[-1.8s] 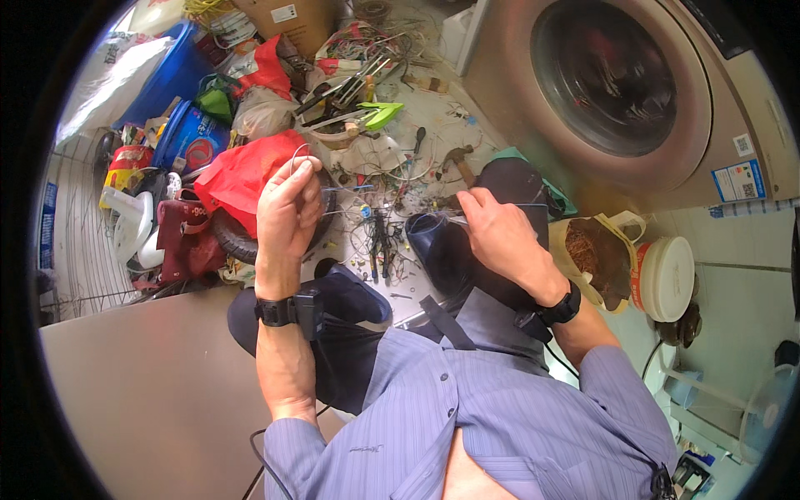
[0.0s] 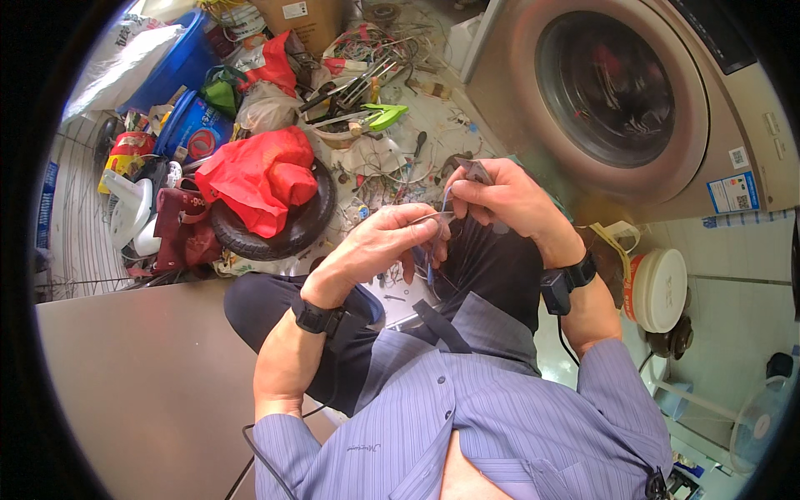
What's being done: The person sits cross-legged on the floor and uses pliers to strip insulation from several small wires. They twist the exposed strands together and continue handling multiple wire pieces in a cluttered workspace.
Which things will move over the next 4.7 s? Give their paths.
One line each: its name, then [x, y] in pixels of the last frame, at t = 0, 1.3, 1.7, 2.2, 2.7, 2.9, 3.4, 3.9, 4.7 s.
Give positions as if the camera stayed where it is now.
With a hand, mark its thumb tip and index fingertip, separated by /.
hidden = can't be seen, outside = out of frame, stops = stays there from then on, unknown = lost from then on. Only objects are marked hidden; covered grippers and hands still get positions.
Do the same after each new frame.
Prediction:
thin blue insulated wire: [442, 215] [437, 254] [450, 185] [451, 193] [470, 201] [471, 204] [475, 206] [467, 213] [464, 195]
gray metal utility knife: [478, 177] [470, 239] [531, 198] [525, 198] [578, 210] [574, 219] [568, 221] [565, 217] [543, 204]
left hand: [436, 220]/[445, 239] [422, 187]/[439, 197] [446, 223]/[455, 237] [417, 223]/[427, 233] [409, 202]/[414, 211] [412, 203]/[416, 214] [410, 199]/[417, 212] [413, 201]/[420, 212] [409, 188]/[411, 190]
right hand: [454, 187]/[452, 196] [450, 246]/[445, 238] [502, 193]/[501, 180] [509, 213]/[504, 208] [558, 210]/[557, 209] [557, 211]/[557, 219] [553, 208]/[552, 215] [544, 216]/[542, 217] [524, 214]/[524, 216]

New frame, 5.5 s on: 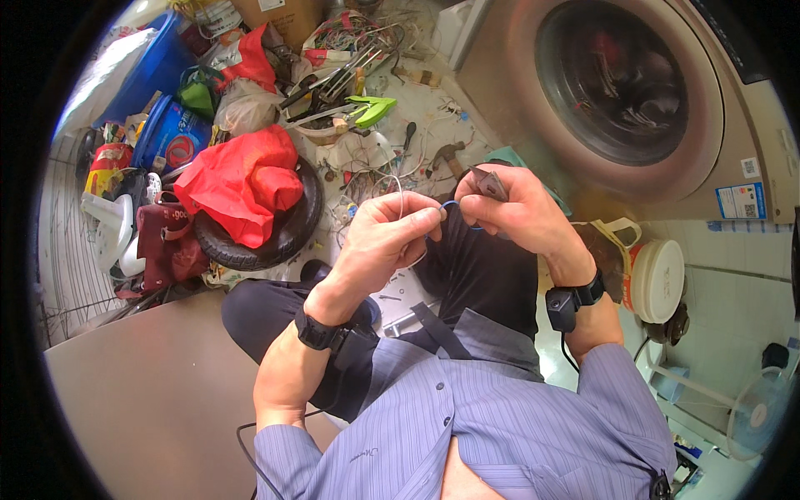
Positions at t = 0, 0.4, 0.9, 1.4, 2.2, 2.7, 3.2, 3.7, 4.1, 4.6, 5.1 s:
thin blue insulated wire: [446, 205] [448, 209] [447, 215] [445, 218] [432, 211] [437, 204] [428, 204] [446, 193] [455, 213] [467, 227] [463, 222]
gray metal utility knife: [489, 186] [486, 190] [478, 199] [473, 211] [496, 222] [475, 207] [500, 197] [576, 203] [575, 214] [580, 233] [560, 239]
left hand: [433, 211]/[440, 214] [437, 216]/[442, 218] [438, 222]/[440, 219] [444, 221]/[442, 226] [430, 210]/[429, 213] [432, 215]/[435, 217] [384, 192]/[392, 195] [332, 185]/[337, 193] [333, 199]/[334, 202] [352, 214]/[354, 221] [373, 201]/[373, 211]
right hand: [465, 205]/[464, 206] [463, 209]/[462, 211] [458, 217]/[458, 213] [460, 219]/[461, 206] [459, 216]/[461, 202] [443, 207]/[442, 211] [475, 190]/[474, 200] [585, 169]/[579, 167] [557, 197]/[552, 196] [587, 205]/[581, 211] [540, 227]/[549, 213]

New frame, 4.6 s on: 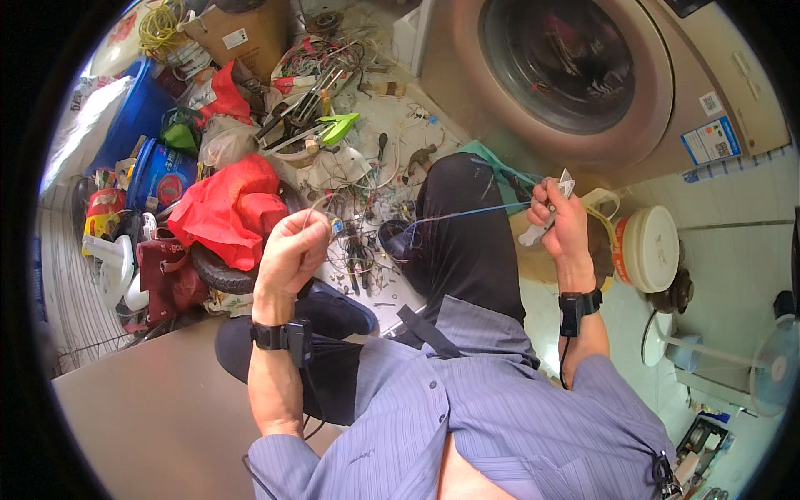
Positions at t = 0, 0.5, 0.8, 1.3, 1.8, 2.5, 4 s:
thin blue insulated wire: [431, 219] [428, 215] [421, 214] [403, 224] [367, 209] [353, 203] [343, 199]
gray metal utility knife: [550, 209] [528, 217] [494, 218] [473, 226] [421, 190] [391, 156] [378, 183]
left hand: [321, 222]/[325, 228] [341, 208]/[342, 217] [321, 202]/[328, 210] [357, 202]/[371, 194] [360, 223]/[364, 221] [342, 223]/[344, 227] [322, 199]/[329, 201]
right hand: [552, 179]/[547, 187] [506, 209]/[512, 193] [489, 215]/[488, 204] [464, 214]/[456, 207] [400, 190]/[392, 179] [375, 161]/[376, 151] [358, 200]/[361, 201]

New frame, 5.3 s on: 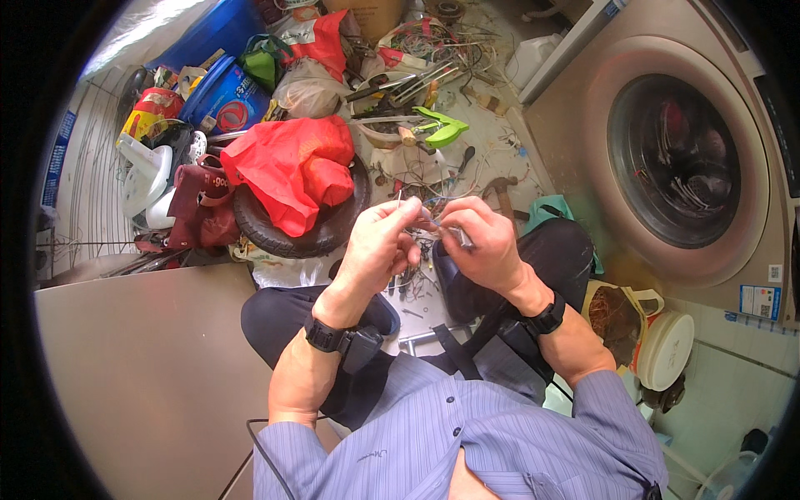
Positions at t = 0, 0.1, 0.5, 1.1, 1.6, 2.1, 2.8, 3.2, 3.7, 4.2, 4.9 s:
thin blue insulated wire: [425, 220] [426, 217] [437, 217] [454, 225] [459, 224] [471, 218] [442, 217] [451, 218] [477, 222] [456, 235] [459, 243]
gray metal utility knife: [460, 236] [458, 238] [485, 201] [494, 193] [489, 193] [521, 195] [499, 215] [482, 209] [523, 204] [556, 181] [498, 210]
left hand: [413, 203]/[422, 215] [421, 210]/[426, 219] [435, 229]/[440, 231] [447, 231]/[454, 238] [451, 236]/[450, 246] [452, 245]/[448, 254] [434, 237]/[438, 245] [446, 243]/[442, 250] [454, 254]/[450, 257] [439, 268]/[440, 281] [447, 265]/[443, 269]
right hand: [444, 233]/[449, 223] [442, 235]/[447, 225] [451, 210]/[454, 213] [471, 186]/[467, 200] [466, 187]/[464, 199] [506, 171]/[500, 182] [475, 206]/[468, 211] [458, 210]/[455, 222] [509, 178]/[503, 187] [531, 168]/[529, 181] [468, 211]/[468, 218]

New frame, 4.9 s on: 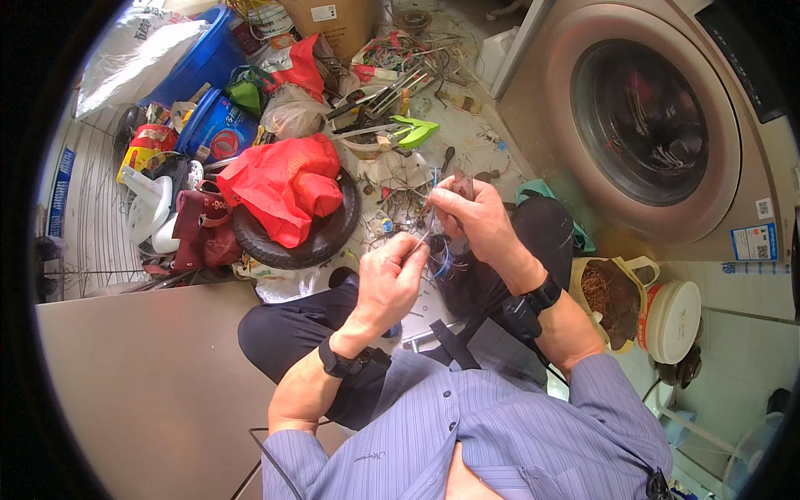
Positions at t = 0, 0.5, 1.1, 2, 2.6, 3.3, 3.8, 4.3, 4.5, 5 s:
thin blue insulated wire: [431, 227] [447, 254] [422, 225] [416, 224] [401, 230] [391, 214] [431, 191] [458, 215] [466, 215] [490, 211]
gray metal utility knife: [462, 191] [525, 167] [454, 210] [453, 203] [437, 236] [447, 227] [553, 193] [509, 214] [516, 204] [594, 180]
left hand: [423, 249]/[420, 254] [436, 268]/[434, 275] [423, 245]/[422, 256] [404, 219]/[408, 229] [380, 205]/[385, 213] [329, 189]/[335, 198] [357, 193]/[368, 200] [392, 187]/[413, 177] [442, 219]/[450, 232] [427, 234]/[427, 249]
right hand: [434, 196]/[436, 203] [517, 140]/[515, 144] [430, 204]/[427, 210] [433, 205]/[430, 214] [423, 239]/[421, 222] [451, 228]/[443, 218] [529, 195]/[531, 191] [488, 223]/[494, 216] [494, 208]/[500, 202] [575, 177]/[577, 179]

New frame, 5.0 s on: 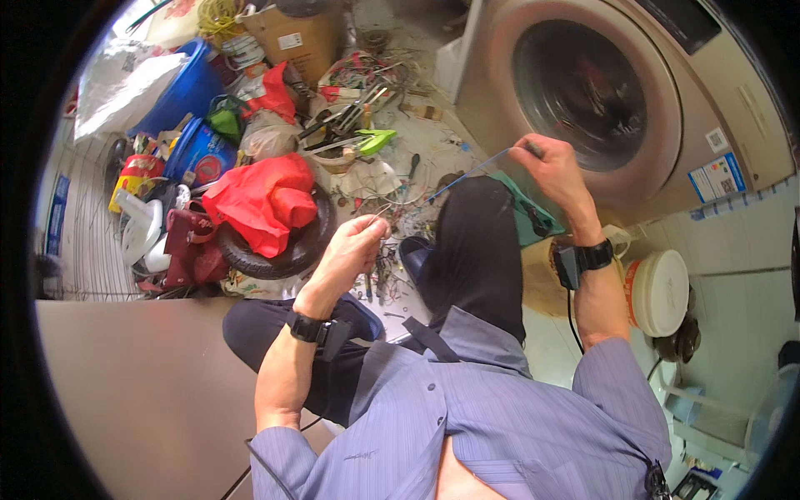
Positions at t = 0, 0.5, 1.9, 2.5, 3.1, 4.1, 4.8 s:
thin blue insulated wire: [438, 194] [442, 217] [422, 213] [433, 225] [437, 229] [441, 232] [437, 242]
gray metal utility knife: [535, 151] [520, 179] [496, 192] [450, 226] stops
left hand: [384, 222]/[386, 236] [383, 202]/[393, 204] [419, 232]/[425, 241] [427, 232]/[428, 236] [430, 239]/[428, 244] [432, 243]/[431, 247] [428, 255]/[427, 258]
right hand: [515, 152]/[519, 154] [506, 196]/[510, 201] [489, 172]/[486, 191] [447, 231]/[451, 215] [447, 243]/[451, 224] [453, 241]/[457, 222] [452, 240]/[457, 222]

